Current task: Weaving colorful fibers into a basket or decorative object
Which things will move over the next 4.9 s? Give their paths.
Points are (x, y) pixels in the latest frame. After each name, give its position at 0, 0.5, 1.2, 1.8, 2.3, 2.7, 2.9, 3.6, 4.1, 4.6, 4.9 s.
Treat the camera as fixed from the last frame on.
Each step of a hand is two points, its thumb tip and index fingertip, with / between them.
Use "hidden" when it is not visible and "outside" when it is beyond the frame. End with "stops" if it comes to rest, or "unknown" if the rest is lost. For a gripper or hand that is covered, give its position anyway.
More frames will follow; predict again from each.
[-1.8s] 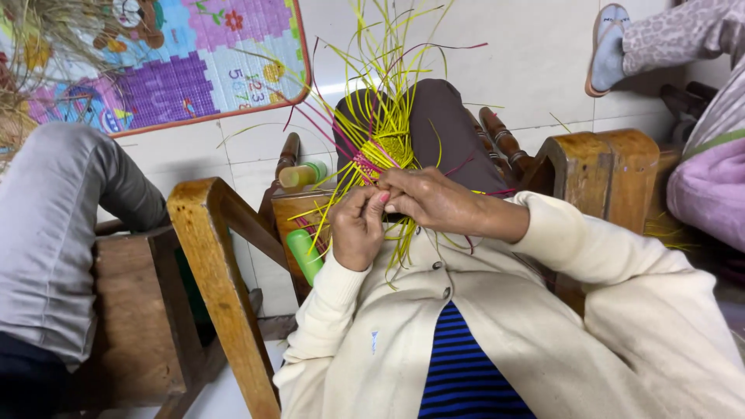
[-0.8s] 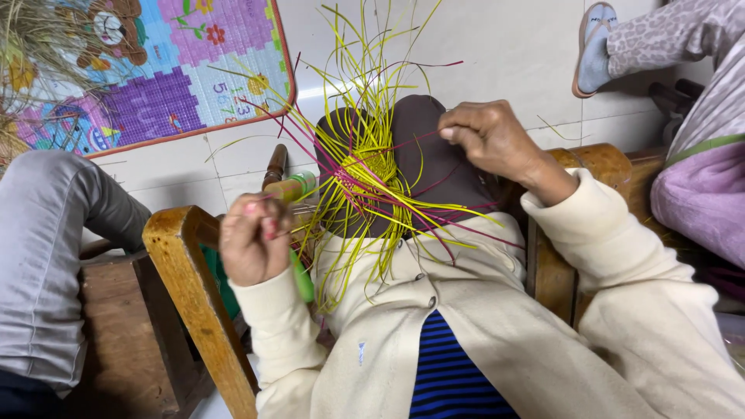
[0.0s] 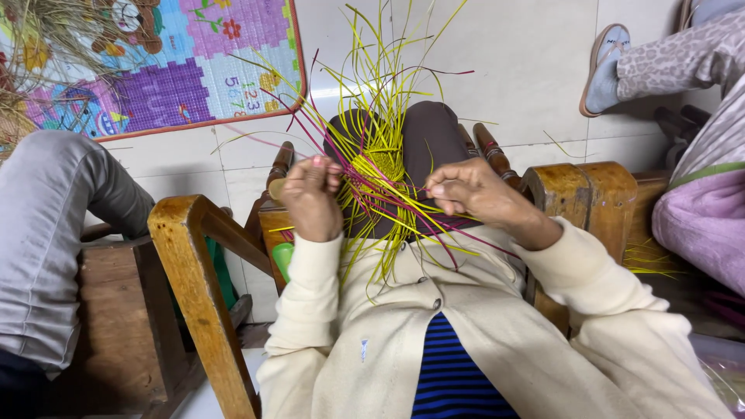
long magenta fiber strip: (378, 184) (407, 180) (366, 206) (342, 203) (333, 198) (342, 190) (349, 191) (450, 174) (382, 159) (415, 173) (390, 179)
left hand: (318, 158)/(325, 162) (406, 181)/(408, 180) (360, 187)/(362, 184) (321, 177)/(321, 176) (268, 152)/(268, 151) (243, 137)/(242, 137) (226, 137)/(226, 137) (273, 150)/(279, 154) (349, 166)/(351, 165) (341, 170)/(339, 167) (382, 181)/(381, 179)
right hand: (434, 188)/(425, 194) (416, 180)/(405, 185) (368, 209)/(363, 213) (367, 230)/(361, 236) (402, 242)/(394, 246) (446, 243)/(436, 250) (475, 250)/(468, 257) (549, 118)/(560, 86) (422, 205)/(407, 170) (470, 128)/(490, 99) (394, 179)/(388, 177)

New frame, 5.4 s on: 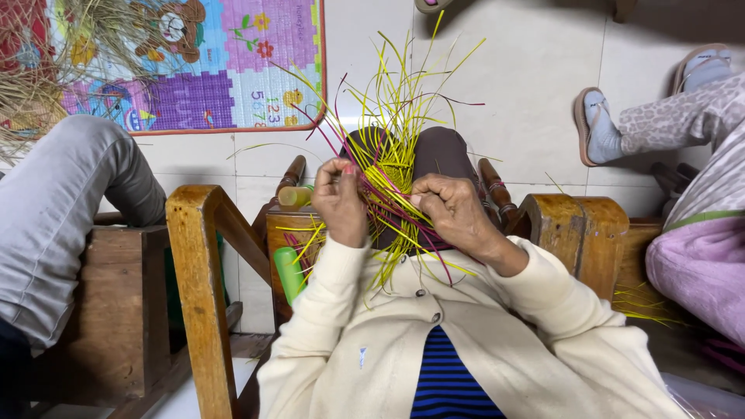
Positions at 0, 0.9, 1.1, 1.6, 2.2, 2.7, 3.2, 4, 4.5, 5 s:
long magenta fiber strip: (387, 186) (392, 222) (412, 189) (392, 211) (387, 204) (414, 169) (467, 129) (448, 186) (467, 144) outside
left hand: (349, 167)/(350, 163) (369, 245)/(381, 251) (347, 269)/(358, 276) (383, 230)/(391, 229) (380, 226)/(388, 225) (343, 254)/(350, 254) (371, 217)/(378, 212) (412, 221)/(420, 222) (333, 235)/(344, 228) (416, 162)/(414, 152)
right hand: (415, 194)/(409, 202) (412, 161)/(416, 158) (496, 113)/(493, 110) (416, 189)/(404, 175) (398, 164)/(396, 160) (506, 71)/(506, 76) (582, 82)/(579, 50) (470, 150)/(463, 154) (592, 82)/(582, 88) (502, 99)/(503, 98)

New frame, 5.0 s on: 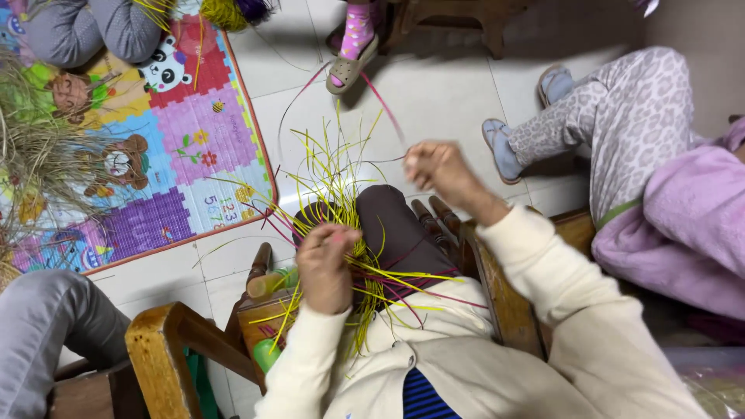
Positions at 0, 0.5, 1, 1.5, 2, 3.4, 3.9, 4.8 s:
yellow and magenta woven basket piece: (353, 250) (353, 250) (353, 250) (353, 250) (332, 258) (339, 276) (338, 276) (347, 274)
long magenta fiber strip: (338, 61) (346, 89) (295, 121) (333, 171) (322, 238) (349, 224) (355, 219) (372, 217)
left hand: (346, 232)/(343, 224) (359, 207)/(357, 201) (270, 223)/(283, 228) (252, 235)/(259, 239) (313, 242)/(303, 240) (318, 253)/(319, 260) (323, 253)/(328, 254) (328, 258)/(331, 260)
right hand: (405, 159)/(406, 158) (366, 200)/(358, 196) (389, 182)/(387, 186) (414, 150)/(408, 155) (335, 239)/(328, 242) (328, 258)/(310, 249) (332, 261)/(332, 256) (338, 263)/(339, 268)

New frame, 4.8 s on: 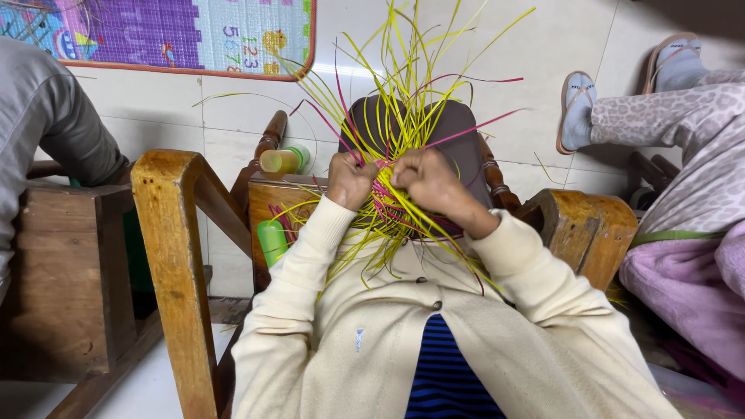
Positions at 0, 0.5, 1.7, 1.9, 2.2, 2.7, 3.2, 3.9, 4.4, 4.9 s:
yellow and magenta woven basket piece: (390, 192) (398, 191) (377, 194) (375, 194) (390, 189) (393, 186) (380, 186) (376, 185) stops
left hand: (375, 166)/(377, 170) (384, 161)/(384, 168) (369, 157)/(369, 167) (374, 154)/(369, 164) (372, 158)/(375, 163) (373, 160)/(375, 166) (378, 159)/(377, 157) (361, 149)/(365, 146) (351, 175)/(357, 172) (368, 161)/(371, 162)
right hand: (393, 179)/(393, 186) (400, 134)/(390, 141) (375, 179)/(362, 169) (373, 180)/(366, 177) (411, 166)/(408, 164) (437, 143)/(439, 118) (385, 171)/(381, 164) stops

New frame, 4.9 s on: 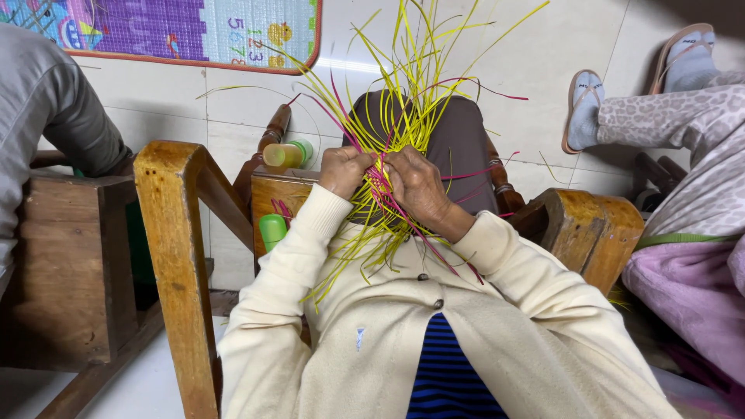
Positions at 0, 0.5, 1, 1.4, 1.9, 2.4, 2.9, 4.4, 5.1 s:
yellow and magenta woven basket piece: (380, 180) (382, 181) (384, 180) (385, 181) (382, 179) (391, 182) (395, 185) (381, 172) (383, 174)
left hand: (373, 156)/(377, 157) (376, 155)/(381, 151) (382, 162)/(383, 154) (380, 163)/(382, 157) (377, 160)/(383, 155) (374, 158)/(381, 156) (379, 158)/(384, 159) (362, 130)/(355, 122) (370, 156)/(376, 159)
right hand: (388, 165)/(383, 162) (390, 161)/(388, 160) (391, 159)/(392, 161) (390, 160)/(385, 157) (391, 175)/(381, 173) (396, 162)/(393, 168) (405, 111)/(388, 113) (385, 186)/(391, 161) (395, 160)/(391, 151)

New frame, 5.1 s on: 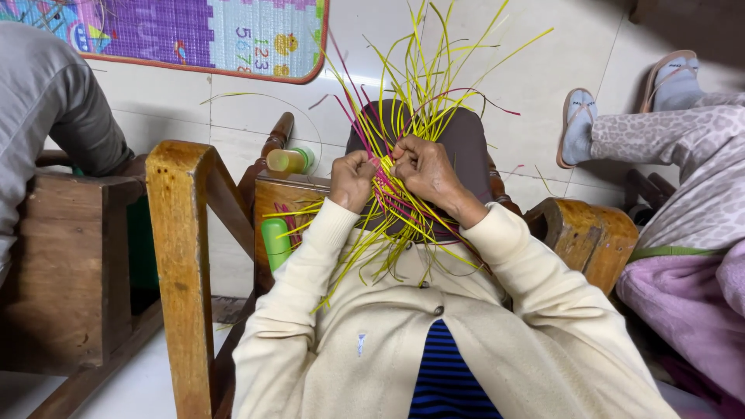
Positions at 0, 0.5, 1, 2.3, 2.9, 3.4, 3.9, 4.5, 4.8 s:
left hand: (373, 163)/(380, 166) (378, 165)/(382, 174) (378, 164)/(378, 177) (384, 166)/(382, 172) (324, 108)/(326, 114) (366, 173)/(373, 170) (364, 174)/(372, 171) (366, 172)/(372, 171) (366, 165)/(368, 169)
right hand: (399, 167)/(395, 158) (404, 160)/(397, 161) (392, 154)/(386, 157) (383, 158)/(378, 156) (384, 184)/(391, 180) (395, 174)/(389, 164) (381, 168)/(371, 158) (370, 180)/(370, 182) (360, 139)/(356, 141)

